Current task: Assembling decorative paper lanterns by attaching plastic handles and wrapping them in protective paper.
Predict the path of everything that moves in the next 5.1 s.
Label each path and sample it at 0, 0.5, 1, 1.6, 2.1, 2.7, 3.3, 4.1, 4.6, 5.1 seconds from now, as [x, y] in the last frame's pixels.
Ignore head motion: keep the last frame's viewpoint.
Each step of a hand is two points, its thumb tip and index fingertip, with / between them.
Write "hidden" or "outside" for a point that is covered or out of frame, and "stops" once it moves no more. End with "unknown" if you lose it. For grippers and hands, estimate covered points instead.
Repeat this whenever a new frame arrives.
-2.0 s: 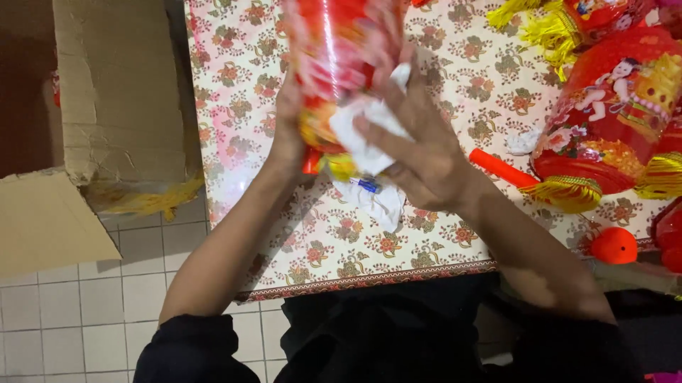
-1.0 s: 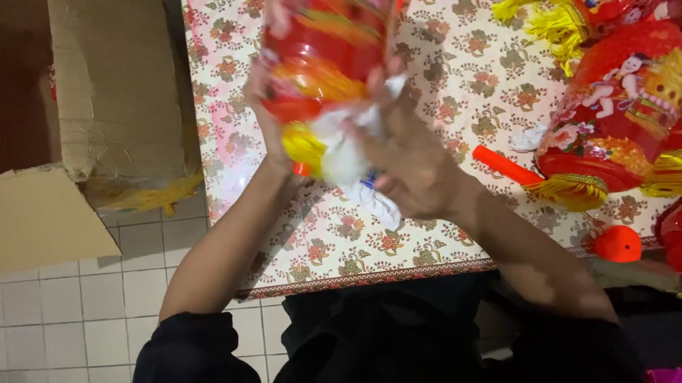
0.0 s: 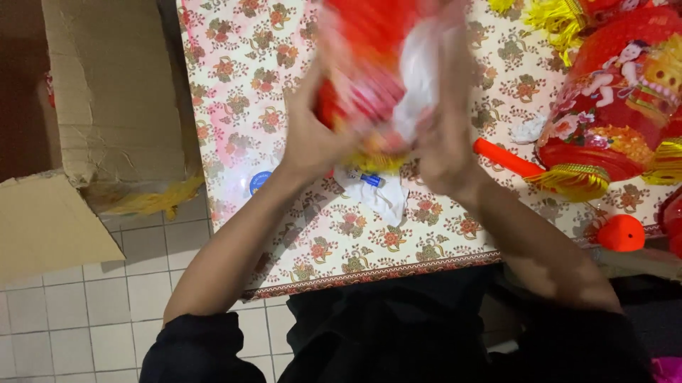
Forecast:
red printed lantern with yellow tassel: [382, 69] [347, 65] [453, 81] [424, 91] [396, 76] [400, 93] [343, 59] [511, 71] outside outside
white wiping tissue: [420, 74] [417, 62] [551, 45] [499, 46] [439, 56] [461, 57] [425, 36] [437, 34] [445, 32] [445, 32]
left hand: [378, 118]/[352, 46] [289, 104]/[325, 55] [414, 172]/[378, 60] [383, 166]/[378, 62] [351, 107]/[343, 30] [352, 115]/[380, 74] [312, 69]/[298, 21] [388, 58]/outside outside outside
right hand: [414, 107]/[455, 21] [426, 100]/[396, 90] [529, 83]/[531, 19] [473, 83]/[481, 45] [432, 102]/[479, 18] [486, 65]/[433, 25] [427, 55]/[434, 7] [516, 121]/outside outside outside

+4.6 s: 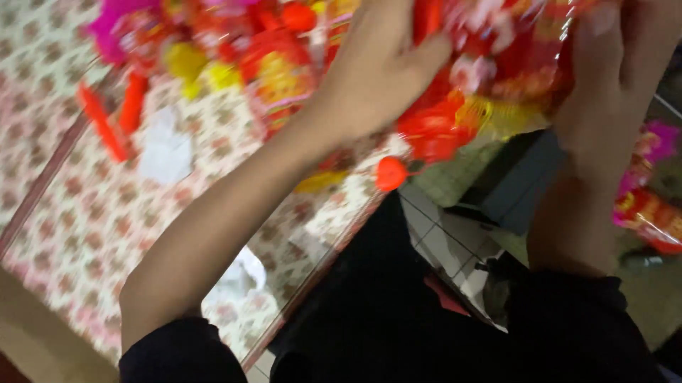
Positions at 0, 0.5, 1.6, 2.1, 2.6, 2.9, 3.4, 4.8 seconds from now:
red printed lantern with yellow tassel: [511, 48] outside [585, 41] [585, 41] [585, 41] hidden hidden hidden
red printed lantern with yellow tassel: [435, 126] [435, 126] [470, 93] [369, 117] [245, 147] [157, 168] [59, 211] [118, 200]
orange plastic handle tube: hidden hidden hidden [329, 198] [190, 282] [107, 314] [62, 283] [103, 264]
orange plastic handle cap: hidden hidden hidden hidden [157, 236] [38, 271] outside [118, 250]
left hand: [434, 40]/outside [522, 16]/outside unknown
right hand: [563, 44]/outside outside [491, 118]/[549, 19] unknown

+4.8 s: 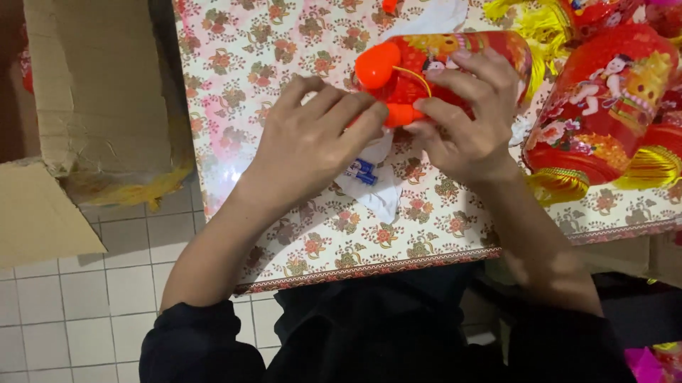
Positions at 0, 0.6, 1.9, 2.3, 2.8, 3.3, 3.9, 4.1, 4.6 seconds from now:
red printed lantern with yellow tassel: [453, 69] [475, 59] stops
orange plastic handle tube: [373, 115] [360, 107] [379, 124] [374, 117] [377, 121] [377, 120] [372, 127] [351, 113] [364, 115]
orange plastic handle cap: [405, 114] [394, 100] [408, 122] [410, 118] [407, 119] [405, 120] [393, 126] [399, 114] hidden
left hand: [379, 102]/[373, 110] [374, 122]/[363, 95] [391, 133]/[385, 106] [392, 120]/[391, 94] [395, 144]/[381, 106] [384, 118]/[377, 107] [378, 116]/[363, 132] [354, 89]/[347, 122] [373, 132]/[387, 115]
right hand: [409, 128]/[421, 100] [421, 80]/[429, 81] [408, 112]/[407, 107] [397, 135]/[406, 94] [401, 118]/[406, 110] [399, 120]/[400, 111] [385, 136]/[393, 123] [401, 115]/[396, 123] [400, 133]/[385, 114]

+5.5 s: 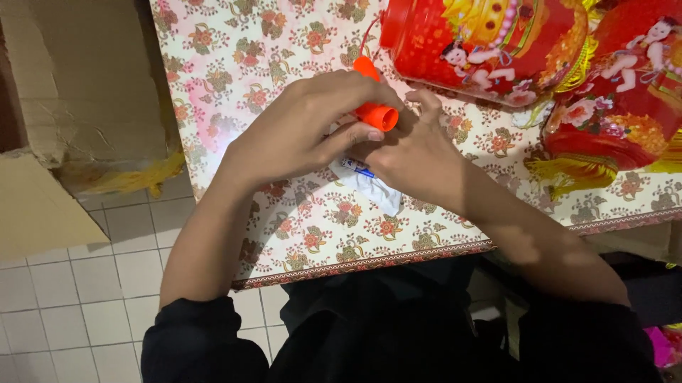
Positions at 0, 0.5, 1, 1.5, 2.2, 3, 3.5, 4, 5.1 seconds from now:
orange plastic handle tube: [375, 114] [362, 98] [387, 100] [388, 99] [387, 105] [378, 103] [350, 44] [398, 89] [397, 103]
blue and white AA battery: [387, 131] [402, 118] [449, 96] [464, 101] [441, 115] [380, 105] [351, 41] [405, 88] hidden
blue and white AA battery: [360, 168] [360, 168] [360, 168] [360, 168] [360, 168] [360, 168] [371, 151] [455, 92] [419, 94]
left hand: [385, 129]/[400, 111] [379, 113]/[388, 84] [388, 115]/[416, 70] [389, 108]/[419, 74] [392, 115]/[425, 80] [376, 111]/[395, 82] [355, 57]/[360, 18] [401, 105]/[410, 69] [409, 116]/[416, 74]
right hand: [391, 150]/[380, 167] [410, 113]/[400, 112] [480, 100]/[481, 104] [466, 80]/[508, 34] [427, 123]/[444, 97] [407, 134]/[406, 129] [370, 158]/[374, 144] [457, 99]/[490, 97] [424, 113]/[431, 89]

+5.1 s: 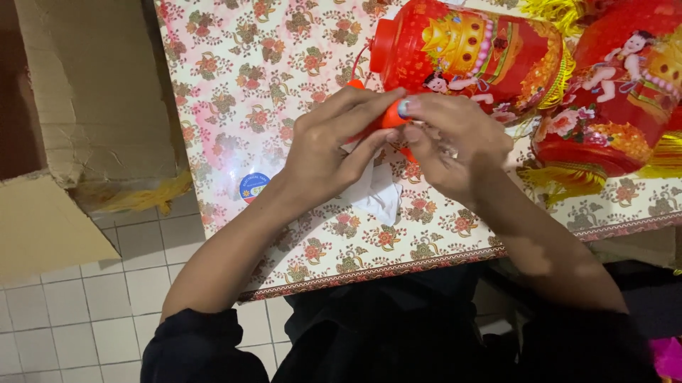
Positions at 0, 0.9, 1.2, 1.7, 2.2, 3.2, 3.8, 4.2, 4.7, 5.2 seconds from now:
orange plastic handle tube: [384, 117] [346, 114] [338, 129] [354, 134] [345, 137] [364, 116] [372, 120] [384, 129] [389, 127] [372, 114]
orange plastic handle cap: [409, 154] [394, 168] [389, 117] [377, 132] [386, 139] [410, 118] [413, 124] [418, 131] [432, 125] [432, 114]
left hand: [396, 128]/[400, 90] [347, 130]/[361, 99] [350, 145]/[358, 115] [357, 142]/[358, 137] [366, 154]/[368, 135] [373, 112]/[363, 94] [381, 118]/[377, 101] [400, 151]/[376, 113] [375, 116]/[386, 103] [372, 100]/[362, 97]
right hand: [410, 126]/[415, 103] [405, 165]/[394, 161] [396, 124]/[394, 110] [376, 141]/[380, 125] [384, 148]/[384, 128] [409, 130]/[409, 108] [414, 131]/[411, 113] [439, 124]/[425, 131] [428, 135]/[419, 114] [432, 125]/[425, 105]

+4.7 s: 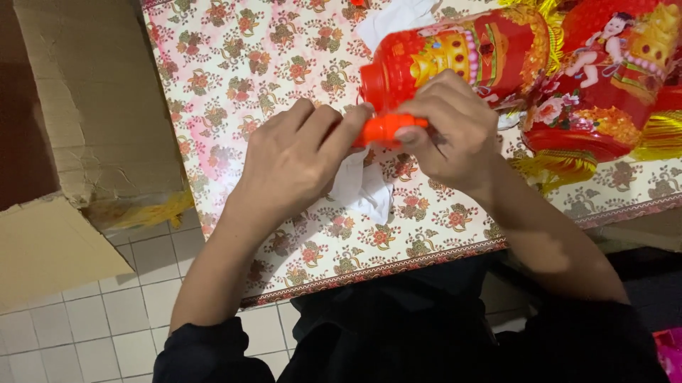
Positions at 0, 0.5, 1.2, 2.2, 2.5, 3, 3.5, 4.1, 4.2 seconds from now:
red printed lantern with yellow tassel: [460, 62] [460, 62] [460, 62] [450, 75] [450, 71] [424, 62] [419, 62] [412, 67] [412, 67]
orange plastic handle tube: [364, 131] [347, 119] [357, 118] [316, 90] [282, 66] [261, 53] [252, 62] [254, 86] [255, 87]
orange plastic handle cap: [403, 126] [403, 115] [403, 114] [351, 71] [308, 33] [274, 22] [261, 17] stops
left hand: [352, 121]/[359, 107] [346, 106]/[333, 104] [342, 127]/[345, 91] [306, 101]/[308, 78] [282, 78]/[293, 58] [256, 58]/[274, 82] [250, 82]/[280, 67] stops
right hand: [401, 136]/[395, 116] [404, 126]/[401, 106] [400, 127]/[402, 101] [453, 74]/[434, 34] [432, 99]/[437, 23] [394, 115]/[434, 15] [465, 58]/[441, 5] [455, 67]/[428, 16] [456, 65]/[430, 18]

